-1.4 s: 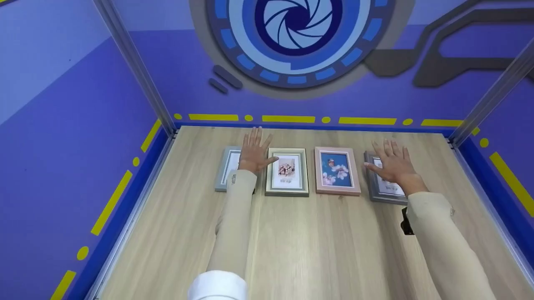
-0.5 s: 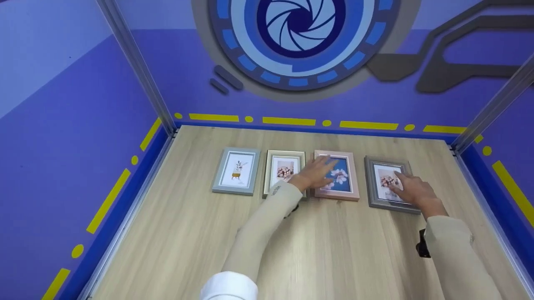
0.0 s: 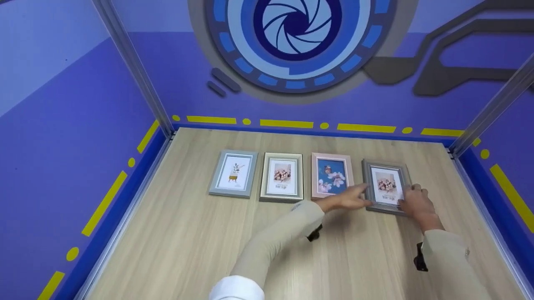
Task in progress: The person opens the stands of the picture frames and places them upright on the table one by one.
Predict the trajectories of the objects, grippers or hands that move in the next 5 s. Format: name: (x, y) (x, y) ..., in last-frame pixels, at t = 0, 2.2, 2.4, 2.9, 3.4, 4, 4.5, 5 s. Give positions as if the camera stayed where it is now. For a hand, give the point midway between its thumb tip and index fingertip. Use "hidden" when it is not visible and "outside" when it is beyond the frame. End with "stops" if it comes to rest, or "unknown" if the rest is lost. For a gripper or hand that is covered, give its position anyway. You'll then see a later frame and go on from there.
grey picture frame with bouquet photo: (388, 187) (393, 185) (389, 184) (363, 179) (337, 178) (316, 181) (315, 178) (323, 180)
left hand: (374, 195) (385, 201) (378, 198) (349, 198) (321, 197) (304, 203) (310, 196) (322, 198)
right hand: (406, 199) (419, 211) (413, 208) (384, 198) (358, 194) (339, 196) (331, 198) (329, 201)

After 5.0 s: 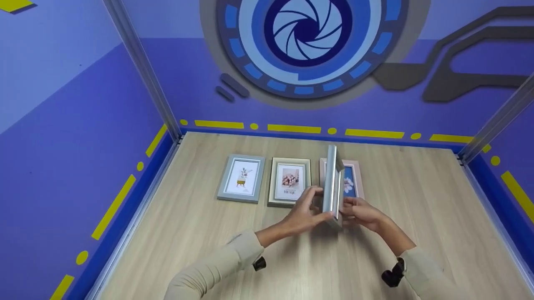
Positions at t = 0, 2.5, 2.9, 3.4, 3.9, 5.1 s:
grey picture frame with bouquet photo: (334, 186) (350, 190) (335, 192) (337, 192) (353, 190) (400, 179)
left hand: (333, 204) (322, 201) (324, 210) (327, 205) (340, 205) (369, 200)

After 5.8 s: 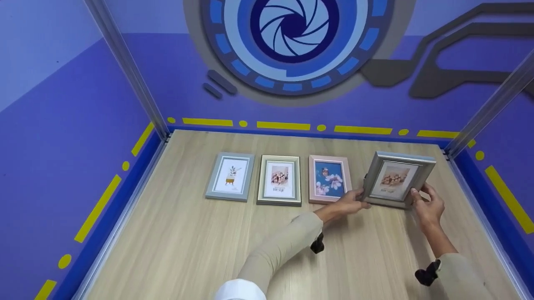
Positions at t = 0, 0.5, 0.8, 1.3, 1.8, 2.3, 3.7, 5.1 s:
pink picture frame with blossom photo: (330, 179) (330, 179) (330, 179) (330, 179) (330, 179) (319, 180) (322, 187) (322, 193)
left hand: (371, 201) (374, 201) (374, 201) (370, 202) (338, 192) (318, 194) (309, 195) (314, 209)
right hand: (418, 188) (418, 188) (417, 191) (417, 199) (385, 211) (349, 203) (356, 199) (346, 197)

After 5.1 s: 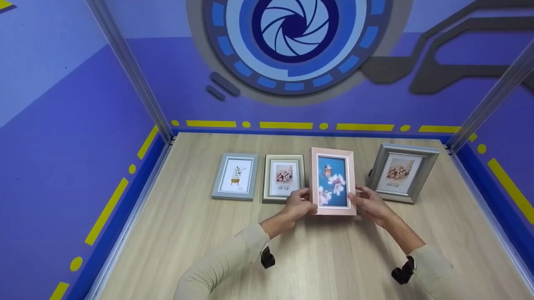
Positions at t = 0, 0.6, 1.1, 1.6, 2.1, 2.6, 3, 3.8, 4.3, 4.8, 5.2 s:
pink picture frame with blossom photo: (333, 182) (339, 183) (342, 183) (340, 185) (343, 186) (342, 188) (341, 185) (342, 177) (342, 169) stops
left hand: (319, 205) (332, 210) (333, 204) (330, 207) (324, 202) (317, 200) (327, 198) (324, 193) (320, 182) stops
right hand: (351, 194) (347, 192) (344, 193) (344, 196) (346, 196) (346, 196) (350, 192) (357, 184) (364, 177) (368, 181) (367, 180)

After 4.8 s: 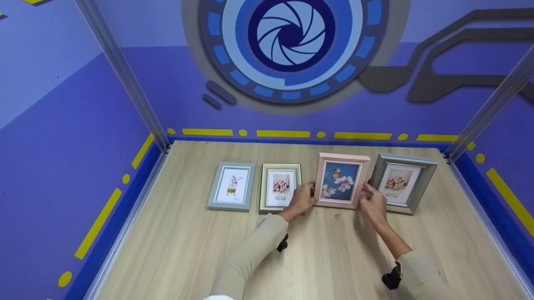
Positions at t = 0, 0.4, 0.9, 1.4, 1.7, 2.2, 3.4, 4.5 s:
gold picture frame with bouquet photo: (280, 188) (280, 188) (280, 188) (280, 188) (280, 188) (281, 188) (283, 193) (283, 201)
left hand: (319, 195) (320, 194) (319, 197) (291, 204) (277, 207) (270, 203) (268, 208) (268, 224)
right hand: (366, 191) (366, 190) (363, 197) (345, 216) (326, 216) (307, 213) (311, 209) (304, 214)

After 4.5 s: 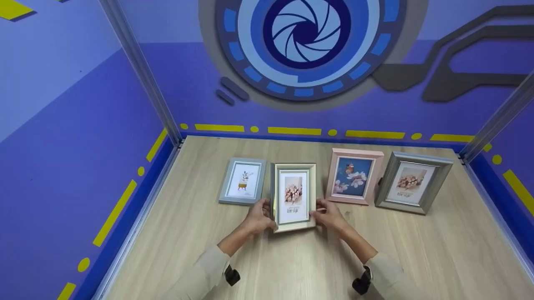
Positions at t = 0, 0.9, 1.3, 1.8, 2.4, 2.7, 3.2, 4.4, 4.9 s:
gold picture frame with bouquet photo: (294, 197) (309, 196) (311, 193) (308, 193) (312, 192) (311, 191) (307, 189) (296, 174) (292, 172)
left hand: (279, 219) (306, 215) (309, 213) (305, 215) (291, 203) (287, 202) (297, 205) (277, 196) (276, 192)
right hand: (314, 211) (312, 211) (309, 215) (310, 214) (314, 214) (315, 213) (320, 210) (320, 191) (317, 188)

